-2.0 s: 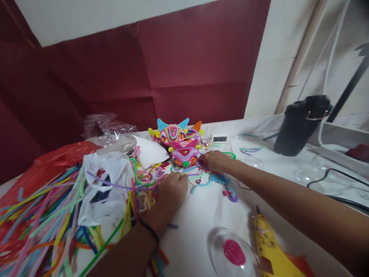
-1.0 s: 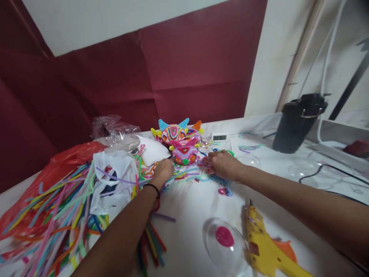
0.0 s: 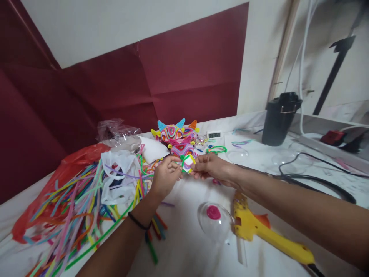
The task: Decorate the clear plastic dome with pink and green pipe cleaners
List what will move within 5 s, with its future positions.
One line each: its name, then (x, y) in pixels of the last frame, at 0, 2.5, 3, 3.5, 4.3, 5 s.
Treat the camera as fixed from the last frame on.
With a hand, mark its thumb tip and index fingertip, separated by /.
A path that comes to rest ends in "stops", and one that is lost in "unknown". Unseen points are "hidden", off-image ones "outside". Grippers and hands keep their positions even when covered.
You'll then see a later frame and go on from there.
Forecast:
green pipe cleaner: (143, 169) (143, 169) (143, 174) (147, 166) (149, 152) (171, 156)
small green and yellow pipe cleaner loop: (188, 162) hidden (170, 170) hidden hidden (202, 174)
white plastic bag: (120, 177) (116, 183) (114, 169) (117, 175) stops
left hand: (182, 168)/(181, 163) (133, 154)/(132, 151) (139, 171)/(145, 169) (140, 166)/(142, 166) (144, 155)/(144, 153) (169, 146)/(166, 143)

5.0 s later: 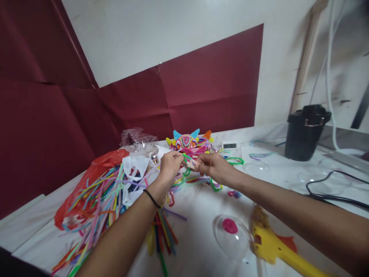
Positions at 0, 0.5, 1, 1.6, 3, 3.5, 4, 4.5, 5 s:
green pipe cleaner: (187, 163) (200, 183) (174, 176) (184, 190) (230, 190) (232, 186) (231, 188) (230, 186) (225, 161)
cream pipe cleaner: (194, 164) (198, 164) (199, 168) (195, 190) hidden hidden hidden hidden hidden
left hand: (185, 154)/(182, 151) (197, 157)/(196, 155) (168, 148)/(168, 147) (191, 159)/(190, 162) (209, 196)/(209, 206) (200, 191)/(203, 194) (197, 194)/(196, 204) (196, 191)/(190, 202) (197, 178)/(192, 185)
right hand: (190, 167)/(190, 164) (199, 162)/(196, 160) (195, 167)/(203, 173) (189, 162)/(189, 161) (262, 186)/(258, 194) (273, 183)/(267, 188) (276, 182)/(268, 186) (280, 181)/(276, 188) (263, 168)/(256, 163)

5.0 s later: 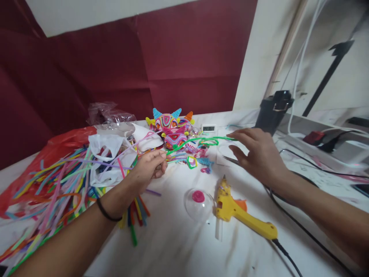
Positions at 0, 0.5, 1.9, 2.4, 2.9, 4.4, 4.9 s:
green pipe cleaner: (199, 139) (230, 133) (149, 86) (163, 104) (186, 119) (298, 207) (304, 237)
left hand: (169, 156)/(164, 163) (182, 158)/(177, 165) (179, 154)/(175, 157) (182, 159)/(180, 161) (181, 164)/(178, 166) (211, 219)/(198, 183) (194, 213)/(200, 173)
right hand: (231, 146)/(226, 141) (195, 149)/(196, 154) unknown

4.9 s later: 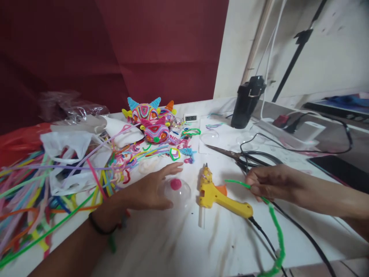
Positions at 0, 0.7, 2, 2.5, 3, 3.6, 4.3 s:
clear plastic dome with pink spiral: (175, 192) (175, 192) (176, 181) (172, 176) (174, 177) stops
yellow hot glue gun: (217, 196) (217, 196) (233, 165) (222, 162) (224, 168) (225, 175) hidden
green pipe cleaner: (274, 215) (249, 204) (202, 182) stops
left hand: (176, 208)/(181, 165) (176, 203)/(179, 165) (180, 198)/(177, 162) (178, 189)/(173, 161) (181, 189)/(173, 169) (182, 189)/(175, 171) (182, 189)/(176, 176)
right hand: (249, 185)/(258, 196) (232, 171)/(231, 174) (232, 172)/(227, 169) (216, 171)/(212, 176) unknown

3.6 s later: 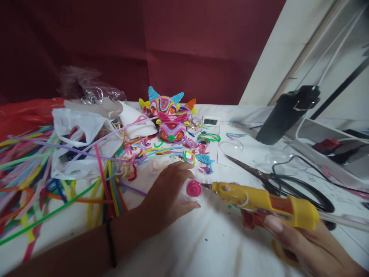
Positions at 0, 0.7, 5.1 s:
left hand: (197, 204)/(195, 181) (198, 204)/(195, 188) (192, 197)/(190, 178)

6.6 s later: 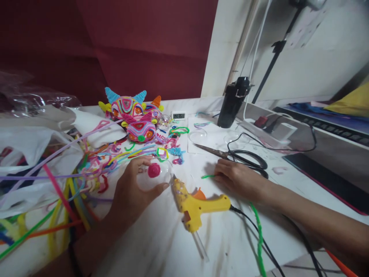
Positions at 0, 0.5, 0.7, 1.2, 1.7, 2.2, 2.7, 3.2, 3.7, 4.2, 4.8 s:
clear plastic dome with pink spiral: (154, 174) (163, 186) (163, 186) (163, 186) (163, 186) (164, 186) (164, 186) (163, 185) (161, 183) (157, 181) (157, 179)
yellow hot glue gun: (195, 207) (195, 207) (195, 207) (195, 207) (195, 207) (195, 207) (195, 207) (195, 207) (195, 207) (195, 207) (213, 186)
green pipe cleaner: (256, 215) (215, 204) (211, 206) (206, 207) (207, 208) (204, 208) (199, 211) (192, 213) (189, 212) (183, 211) (182, 215)
left hand: (165, 181)/(150, 165) (168, 193)/(161, 178) (168, 194)/(162, 178) (169, 196)/(162, 180) (168, 196)/(162, 181) (168, 195)/(162, 180) (169, 195)/(162, 178) (169, 194)/(164, 177) (168, 192)/(165, 177) (164, 188)/(161, 173) (165, 184)/(161, 173)
right hand: (217, 173)/(218, 180) (194, 176)/(196, 182) (192, 181)/(193, 187) (188, 180)/(190, 189) (188, 180)/(189, 188) (187, 180)/(189, 190) (184, 184)/(179, 181) (179, 183)/(174, 187) (177, 186)/(173, 186) (204, 194)/(196, 192) (235, 186)/(225, 188)

